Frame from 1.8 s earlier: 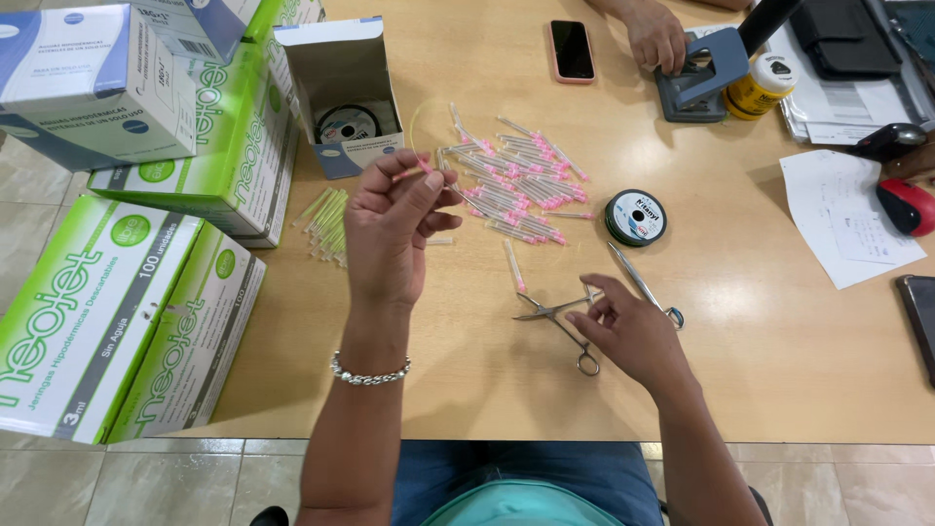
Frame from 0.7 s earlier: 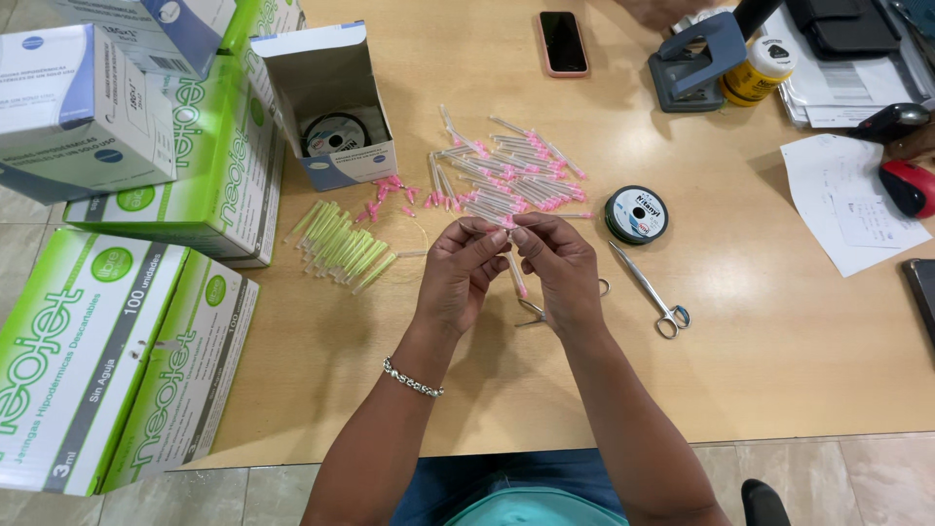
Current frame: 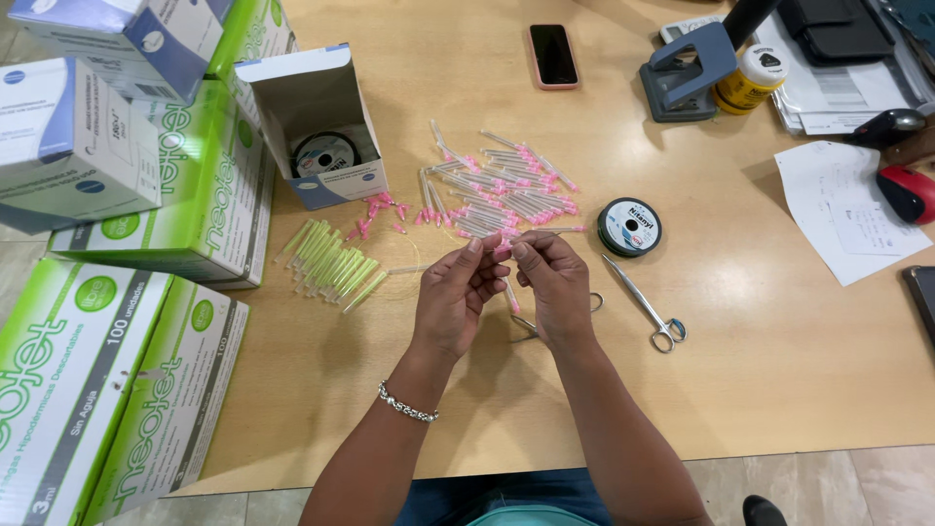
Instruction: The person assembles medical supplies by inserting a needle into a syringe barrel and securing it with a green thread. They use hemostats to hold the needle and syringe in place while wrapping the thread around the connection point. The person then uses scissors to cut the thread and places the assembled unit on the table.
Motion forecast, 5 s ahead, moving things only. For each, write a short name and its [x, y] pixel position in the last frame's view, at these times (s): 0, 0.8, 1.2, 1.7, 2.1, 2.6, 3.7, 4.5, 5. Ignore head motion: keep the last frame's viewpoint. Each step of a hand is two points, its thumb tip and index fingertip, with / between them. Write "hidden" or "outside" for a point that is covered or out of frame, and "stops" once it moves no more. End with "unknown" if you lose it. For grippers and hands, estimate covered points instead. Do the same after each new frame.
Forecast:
steel hemostat forceps: [529, 327] [529, 327] [529, 327] [529, 327] [529, 327] [529, 327] [567, 355] [486, 282] [493, 279]
thin steel needle: [505, 245] [509, 244] [510, 245] [511, 245] [515, 244] [514, 235] [523, 235] [491, 227] [497, 229]
pink needle hub: [500, 250] [499, 247] [500, 247] [501, 247] [503, 248] [490, 243] [496, 241] [464, 235] [475, 236]
left hand: [477, 242]/[497, 237] [481, 242]/[492, 233] [480, 243]/[489, 232] [483, 245]/[493, 234] [500, 256]/[497, 235] [484, 245]/[481, 235] [490, 247]/[489, 238] [464, 235]/[461, 233] [473, 238]/[471, 233]
right hand: [516, 242]/[516, 242] [516, 246]/[517, 245] [518, 245]/[520, 244] [517, 243]/[518, 242] [516, 244]/[517, 243] [533, 264]/[538, 238] [602, 383]/[598, 354] [478, 329]/[481, 325] [483, 324]/[492, 329]

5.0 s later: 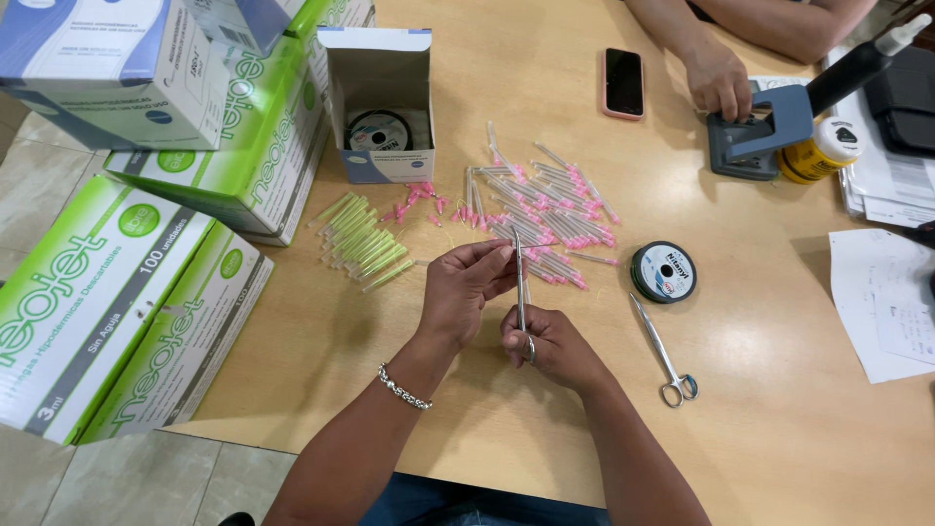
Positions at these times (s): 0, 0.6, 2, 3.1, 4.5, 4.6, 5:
steel hemostat forceps: [522, 295] [524, 296] [517, 300] [518, 304] [535, 364] stops
thin steel needle: [535, 245] [536, 246] [533, 251] [537, 253] [560, 291] [565, 292] [603, 288]
pink needle hub: [511, 248] [510, 249] [504, 253] [510, 257] [545, 290] [547, 289] [543, 282]
thin yellow-green thread: hidden [444, 235] hidden hidden [452, 255] stops
left hand: [510, 250]/[508, 244] [509, 250]/[508, 249] [501, 249]/[510, 254] [506, 251]/[514, 256] [541, 283]/[544, 294] [542, 283]/[544, 295] [539, 276]/[543, 286]
right hand: [499, 336]/[506, 342] [502, 335]/[510, 342] [491, 335]/[504, 354] [495, 342]/[503, 350] [552, 292]/[557, 290] [555, 291]/[559, 291] [580, 283]/[577, 293]

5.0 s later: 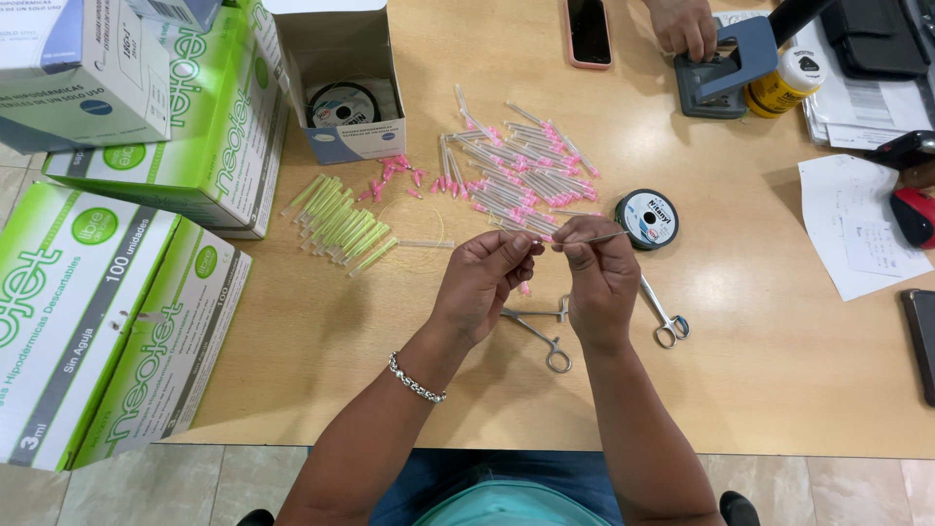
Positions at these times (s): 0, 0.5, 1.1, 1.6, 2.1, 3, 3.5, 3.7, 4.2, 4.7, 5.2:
thin steel needle: [596, 238] [744, 221] hidden hidden hidden hidden [577, 251] [580, 260] [578, 253] [556, 251] [553, 257]
pink needle hub: [535, 241] [508, 223] [259, 88] hidden hidden hidden hidden hidden hidden hidden hidden
left hand: [530, 235]/[534, 245] [500, 221]/[502, 229] [245, 80]/[263, 79] unknown
right hand: [573, 236]/[570, 247] [699, 222]/[709, 229] [819, 269]/[848, 269] [869, 283]/[877, 287] [613, 230]/[620, 224] [567, 265]/[580, 237] [595, 243]/[586, 237] [593, 241]/[584, 240] [584, 233]/[581, 237] [565, 236]/[558, 227] [558, 238]/[555, 239]

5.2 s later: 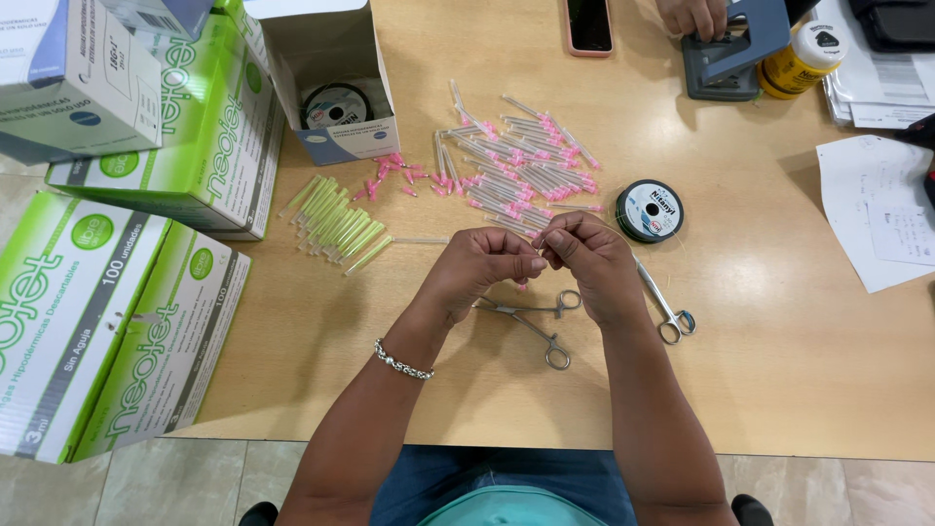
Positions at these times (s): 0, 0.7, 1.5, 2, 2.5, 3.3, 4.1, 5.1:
thin yellow-green thread: hidden hidden [616, 225] [615, 229] [613, 228] [611, 229] [595, 219] hidden

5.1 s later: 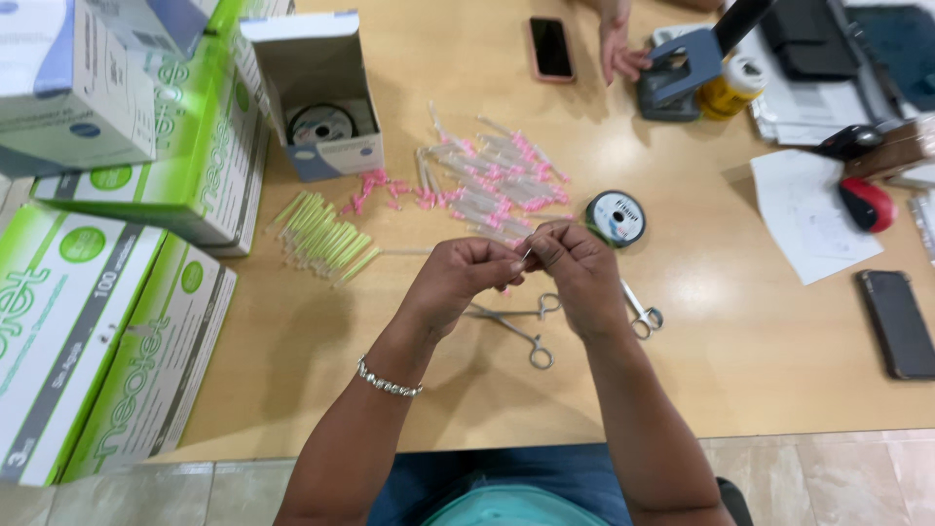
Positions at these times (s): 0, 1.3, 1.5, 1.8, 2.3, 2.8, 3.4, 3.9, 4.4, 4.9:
steel hemostat forceps: [514, 323] [516, 320] [508, 328] [507, 343] [507, 350] [508, 351] [526, 266] stops
thin steel needle: [527, 254] [504, 231] [503, 232] [506, 234] [505, 231] [504, 230] [520, 235] stops
thin yellow-green thread: hidden [543, 252] [549, 246] [550, 249] [545, 253] [545, 254] [558, 240] stops
left hand: [521, 268]/[521, 262] [497, 232]/[498, 225] [494, 232]/[497, 224] [496, 234]/[500, 224] [494, 234]/[498, 224] [496, 233]/[499, 222] [513, 240]/[515, 221] [513, 242]/[515, 219] [510, 245]/[515, 222] [512, 244]/[518, 227]
right hand: [536, 237]/[532, 241] [550, 350]/[534, 332] [546, 354]/[530, 334] [552, 369]/[539, 341] [546, 380]/[536, 343] [548, 376]/[544, 354] [546, 303]/[497, 301] [569, 292]/[507, 305] [563, 300]/[514, 315] [564, 298]/[524, 322]

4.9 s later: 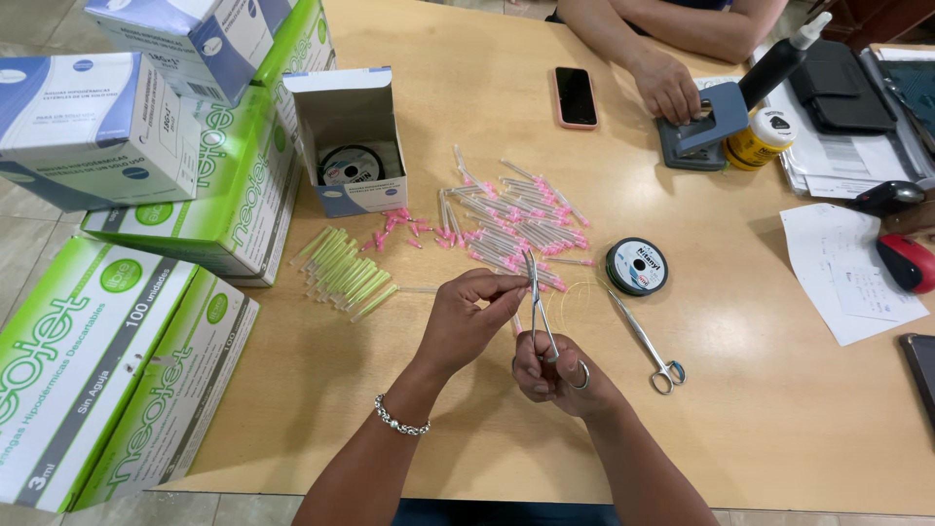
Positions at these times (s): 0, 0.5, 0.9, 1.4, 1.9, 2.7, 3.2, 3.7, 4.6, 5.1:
right hand: [574, 350]/[533, 370] [583, 352]/[536, 372] [546, 360]/[542, 381] [590, 352]/[512, 359] [598, 340]/[521, 360] [577, 332]/[537, 367] [596, 324]/[523, 359] [589, 331]/[520, 367] [579, 333]/[535, 371] [588, 330]/[529, 367]

